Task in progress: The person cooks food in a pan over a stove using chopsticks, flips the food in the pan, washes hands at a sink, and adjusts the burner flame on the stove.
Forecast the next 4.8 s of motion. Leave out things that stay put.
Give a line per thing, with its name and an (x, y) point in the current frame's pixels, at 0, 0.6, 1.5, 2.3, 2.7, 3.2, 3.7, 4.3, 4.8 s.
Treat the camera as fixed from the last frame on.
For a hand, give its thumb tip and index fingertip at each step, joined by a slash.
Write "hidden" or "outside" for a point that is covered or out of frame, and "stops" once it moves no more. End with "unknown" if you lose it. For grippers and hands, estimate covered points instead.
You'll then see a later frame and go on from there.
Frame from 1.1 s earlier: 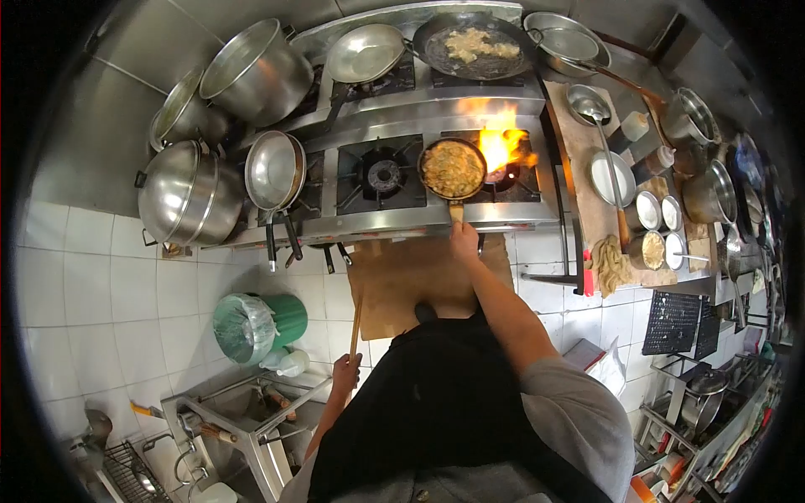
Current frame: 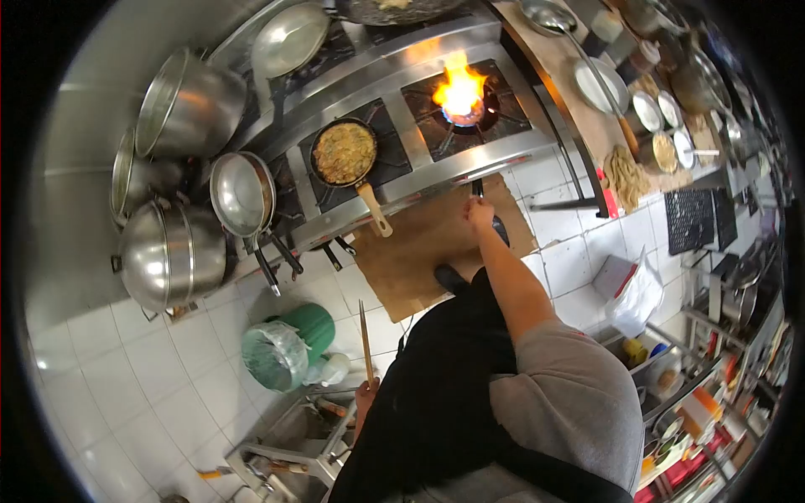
long wooden chopsticks: (366, 343) (363, 328) (370, 316) (372, 316) (372, 318) (373, 319) (374, 318) (375, 320) (380, 330)
left hand: (377, 378)/(375, 389) (366, 369)/(366, 372) (371, 359)/(369, 360) (375, 362)/(373, 362) (374, 363)/(372, 361) (372, 364)/(370, 365) (375, 365)/(372, 368) (375, 364)/(374, 367) (391, 368)/(392, 373)
right hand: (469, 194)/(467, 195) (466, 177)/(467, 177) (468, 176)/(465, 178) (467, 177)/(464, 178) (466, 178)/(463, 179) (471, 178)/(467, 178) (467, 179)/(464, 178) (470, 182)/(469, 187) (366, 202)/(365, 211)

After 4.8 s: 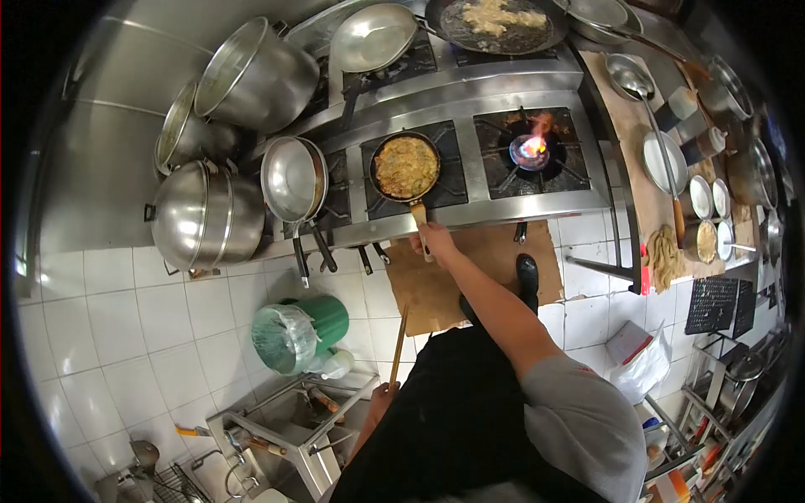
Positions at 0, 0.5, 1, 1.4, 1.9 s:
small frying pan with wooden handle: (406, 167) (497, 156) (531, 146) (530, 153) (526, 144)
long wooden chopsticks: (399, 347) (404, 350) (427, 336) (450, 340) (447, 338)
left hand: (399, 385)/(398, 390) (402, 384)/(403, 391) (431, 369)/(431, 377) (454, 373)/(451, 380) (453, 371)/(449, 382)
right hand: (417, 223)/(414, 231) (517, 221)/(519, 232) (559, 200)/(555, 211) (562, 209)/(560, 221) (561, 203)/(561, 210)

